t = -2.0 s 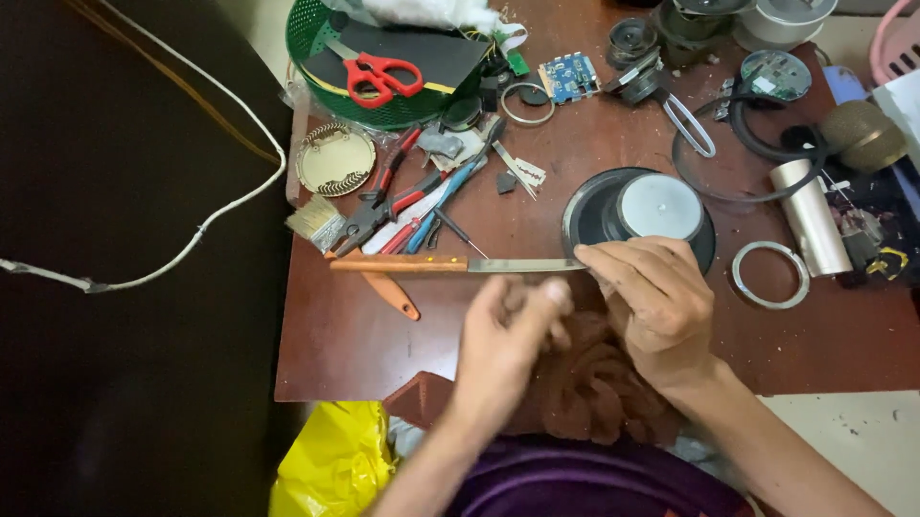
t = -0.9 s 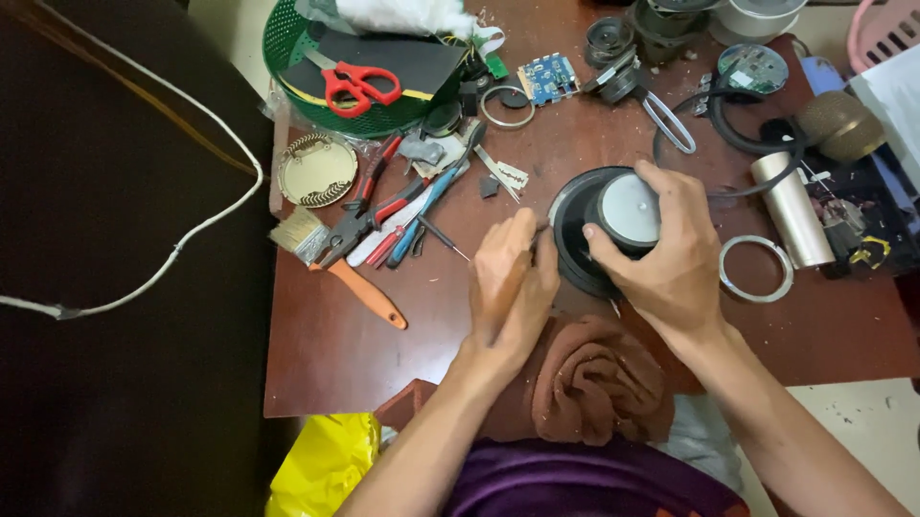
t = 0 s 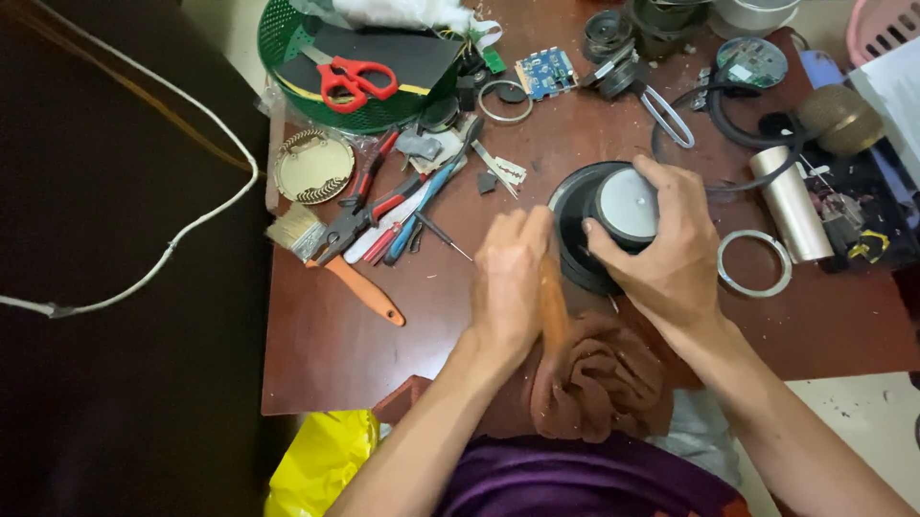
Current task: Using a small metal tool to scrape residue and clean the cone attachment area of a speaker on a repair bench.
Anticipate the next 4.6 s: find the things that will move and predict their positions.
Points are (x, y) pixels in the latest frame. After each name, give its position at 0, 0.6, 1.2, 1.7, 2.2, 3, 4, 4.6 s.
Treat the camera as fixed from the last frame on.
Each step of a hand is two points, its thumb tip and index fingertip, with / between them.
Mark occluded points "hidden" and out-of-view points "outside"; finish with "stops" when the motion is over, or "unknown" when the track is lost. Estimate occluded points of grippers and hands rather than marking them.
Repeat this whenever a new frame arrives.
wooden-handled knife: (551, 280) (550, 278) (548, 279) (544, 274) (555, 269) (518, 260) (545, 259) (528, 251)
left hand: (536, 233)/(548, 249) (525, 241)/(551, 235) (532, 235)/(549, 234) (540, 238)/(554, 240) (526, 245)/(546, 234) (540, 217)/(545, 235) (545, 210)/(554, 211) (545, 205)/(547, 204)

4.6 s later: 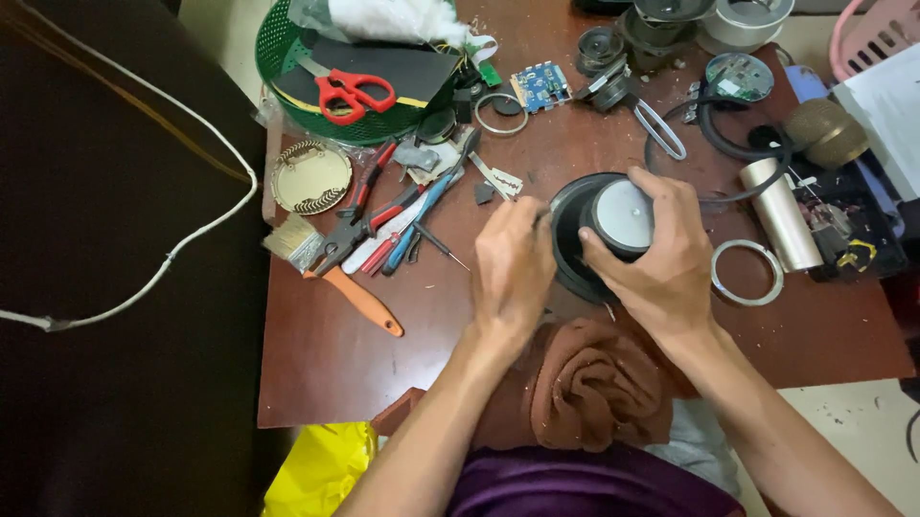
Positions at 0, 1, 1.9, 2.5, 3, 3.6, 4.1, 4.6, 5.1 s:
wooden-handled knife: (526, 261) (516, 255) (509, 253) (514, 253) (526, 252) (527, 252) (528, 251) (545, 256) (535, 243)
left hand: (543, 216)/(545, 215) (553, 212)/(554, 221) (546, 208)/(550, 222) (545, 213)/(551, 226) (548, 207)/(552, 227) (556, 207)/(552, 213) (548, 202)/(553, 210) (548, 209)/(556, 216) (546, 205)/(530, 233)

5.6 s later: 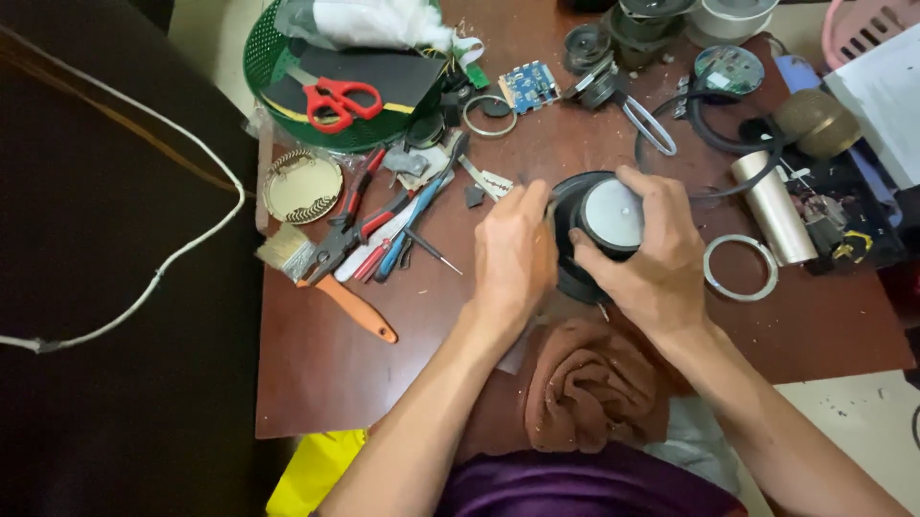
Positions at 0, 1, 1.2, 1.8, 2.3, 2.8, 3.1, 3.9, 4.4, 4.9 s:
wooden-handled knife: (543, 250) (508, 249) (514, 259) (526, 259) (537, 256) (530, 257) stops
left hand: (535, 224)/(540, 223) (544, 203)/(540, 223) (546, 207)/(544, 215) (546, 211)/(549, 215) (531, 231)/(535, 230) (539, 205)/(545, 215) (542, 207)/(541, 216) (543, 206)/(541, 216) (532, 221)/(544, 228) (539, 205)/(533, 217)

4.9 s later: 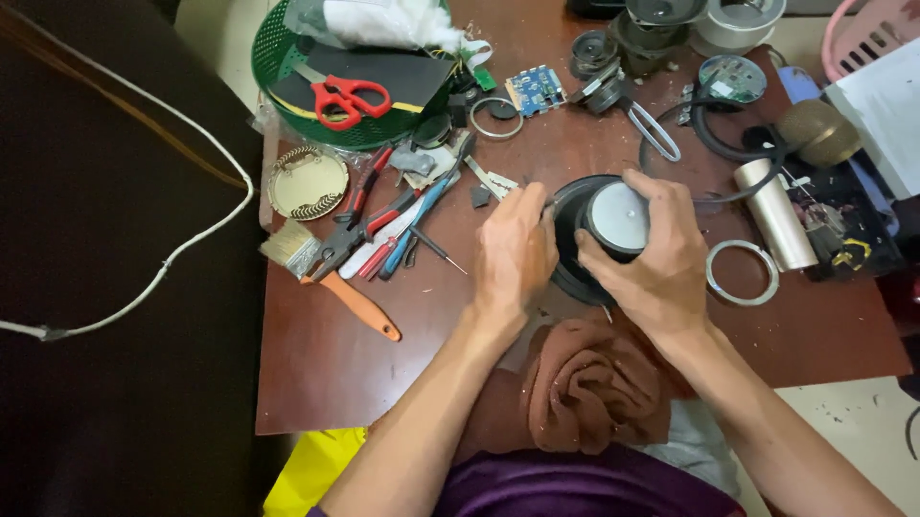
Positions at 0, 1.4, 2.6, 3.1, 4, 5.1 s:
wooden-handled knife: (535, 254) (541, 253) (528, 260) (541, 258) (535, 253) (491, 200)
left hand: (548, 205)/(542, 217) (556, 219)/(552, 215) (556, 209)/(554, 224) (552, 225)/(550, 219) (552, 205)/(551, 212) (540, 200)/(541, 204)

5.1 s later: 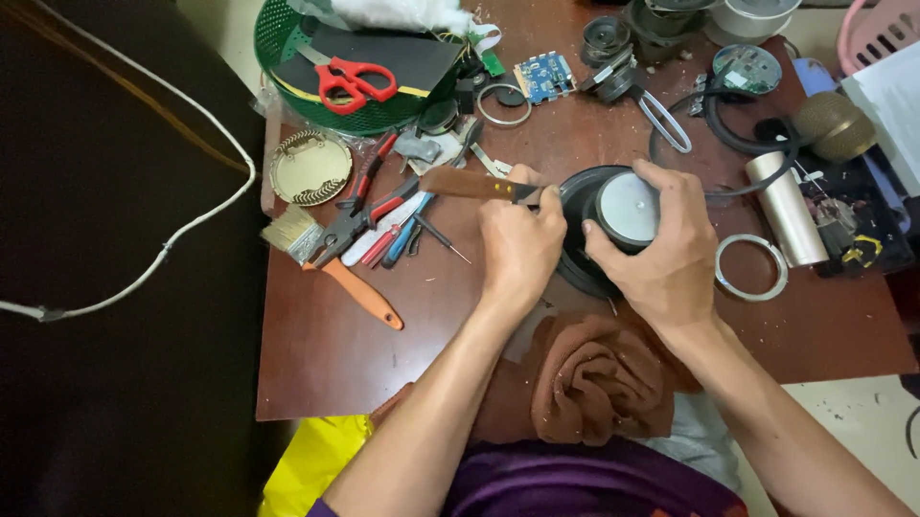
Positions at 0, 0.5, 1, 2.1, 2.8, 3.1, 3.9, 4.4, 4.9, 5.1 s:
wooden-handled knife: (496, 190) (498, 182) (492, 173) (510, 192) (514, 188) (516, 191) (441, 193) (360, 228) (376, 232) (376, 232)
small black screwdriver: (441, 238) (441, 238) (441, 238) (441, 238) (441, 238) (441, 238) hidden hidden (398, 212) (404, 214)
small dark grey scraping piece: (485, 184) (485, 184) (485, 184) (485, 184) (485, 184) (485, 184) (485, 184) (485, 184) (507, 205) (517, 214)
left hand: (545, 191)/(547, 195) (550, 188)/(546, 191) (548, 182)/(545, 190) (545, 195)/(546, 198) (550, 184)/(551, 187) (548, 190)/(546, 199) (524, 188)/(520, 193) (447, 153)/(443, 156) (479, 182)/(474, 198) (530, 210)/(540, 213)

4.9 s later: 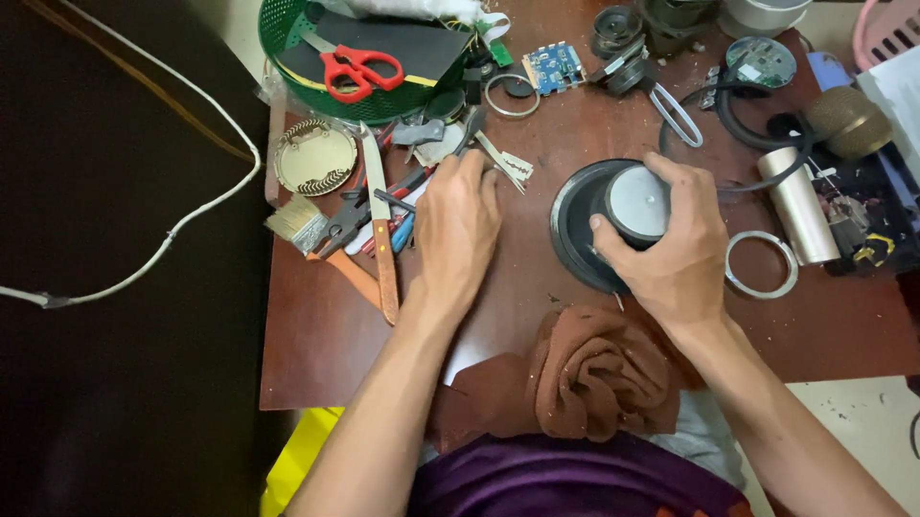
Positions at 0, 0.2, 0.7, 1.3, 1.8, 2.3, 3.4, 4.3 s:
small dark grey scraping piece: (515, 199) (525, 207) (546, 204) hidden hidden hidden hidden hidden
left hand: (487, 174)/(482, 190) (538, 203)/(548, 206) (535, 209)/(542, 227) (548, 220)/(545, 197) (538, 219)/(534, 210) (544, 198)/(538, 191) (537, 214)/(532, 209) (551, 204)/(540, 196)
right hand: (602, 218)/(653, 159) (602, 217)/(652, 159) (602, 219)/(652, 158) (604, 217)/(655, 158) (605, 218)/(655, 159) (601, 225)/(636, 162) stops

